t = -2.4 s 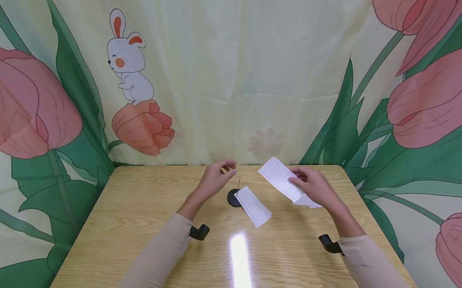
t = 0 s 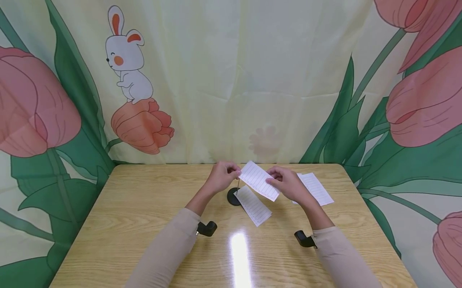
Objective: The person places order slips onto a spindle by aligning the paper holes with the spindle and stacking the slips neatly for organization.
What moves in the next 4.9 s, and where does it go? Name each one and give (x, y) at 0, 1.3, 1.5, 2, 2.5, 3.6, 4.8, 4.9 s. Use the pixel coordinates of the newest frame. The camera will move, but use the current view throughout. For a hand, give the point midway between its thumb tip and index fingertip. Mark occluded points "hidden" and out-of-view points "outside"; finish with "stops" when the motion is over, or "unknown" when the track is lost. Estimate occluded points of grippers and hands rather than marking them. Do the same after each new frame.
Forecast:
white lined order slip: (259, 181) (259, 183) (258, 184) (258, 189) (255, 195) (253, 204) stops
left hand: (243, 174) (243, 175) (243, 177) (242, 180) (240, 182) (239, 192) stops
right hand: (268, 179) (268, 181) (268, 183) (266, 189) (263, 195) (262, 203) (289, 199) (294, 197)

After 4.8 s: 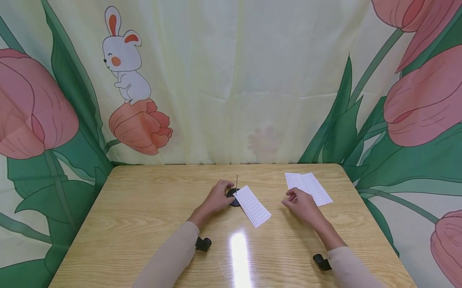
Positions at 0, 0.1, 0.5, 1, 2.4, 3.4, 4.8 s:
white lined order slip: (316, 188) (316, 188) (316, 188) (316, 188) (315, 189) (315, 175) (293, 167)
left hand: (236, 192) (237, 193) (238, 197) (238, 197) (238, 198) (238, 193) (248, 162)
right hand: (288, 199) (293, 197) (313, 193) (329, 192) (330, 191) (333, 181) (314, 169)

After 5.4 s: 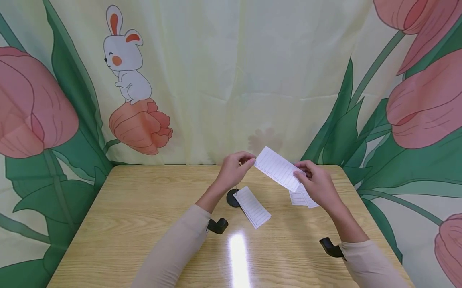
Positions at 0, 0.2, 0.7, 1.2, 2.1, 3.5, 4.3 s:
white lined order slip: (279, 169) (275, 169) (264, 175) (259, 177) (257, 180) (256, 188) (254, 196)
left hand: (258, 160) (256, 160) (249, 163) (244, 167) (242, 172) (241, 178) (240, 183)
right hand: (298, 171) (294, 171) (282, 179) (277, 181) (274, 184) (271, 192) (267, 203)

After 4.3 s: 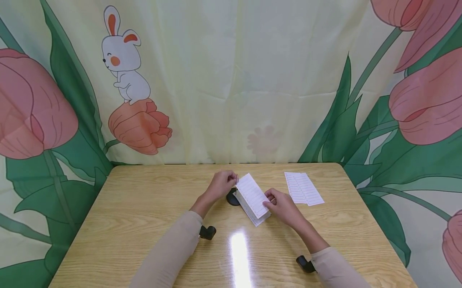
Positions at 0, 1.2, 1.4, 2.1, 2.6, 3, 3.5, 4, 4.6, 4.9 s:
white lined order slip: (253, 194) (252, 204) stops
left hand: (240, 182) (238, 190) (238, 191) (238, 190) (236, 190) (236, 190) (236, 193) (237, 196) stops
right hand: (267, 201) (264, 208) (264, 209) (271, 205) (289, 198) (307, 193) (322, 195) (322, 197) stops

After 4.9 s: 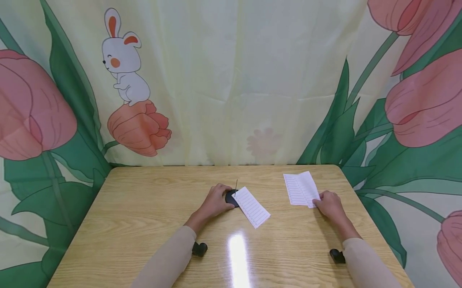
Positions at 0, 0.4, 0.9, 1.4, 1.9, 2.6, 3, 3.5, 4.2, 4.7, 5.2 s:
white lined order slip: (308, 189) (311, 188) (312, 186) (310, 182) (303, 176) (284, 173) (276, 175) (268, 177) (261, 180) (259, 182) (258, 183)
left hand: (236, 198) (236, 198) (236, 197) (235, 190) (237, 179) (249, 168) (254, 164) (250, 166) (244, 171) (241, 174) (240, 176)
right hand: (322, 202) (324, 199) (326, 195) (324, 191) (317, 186) (301, 181) (291, 182) (284, 184) (276, 187) stops

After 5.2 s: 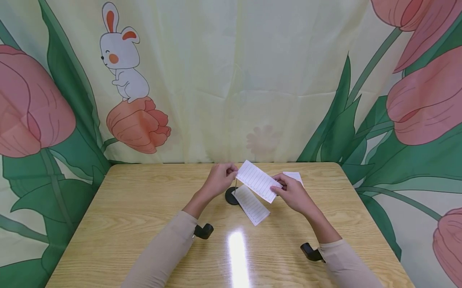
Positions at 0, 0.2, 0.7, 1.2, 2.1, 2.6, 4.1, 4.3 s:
white lined order slip: (258, 181) (258, 182) (258, 183) (258, 183) (256, 190) (253, 194) (251, 204) (251, 205)
left hand: (239, 174) (239, 175) (240, 174) (239, 175) (239, 181) (238, 183) (238, 191) (237, 190)
right hand: (273, 187) (273, 187) (272, 188) (272, 189) (269, 197) (267, 201) (265, 209) (268, 209)

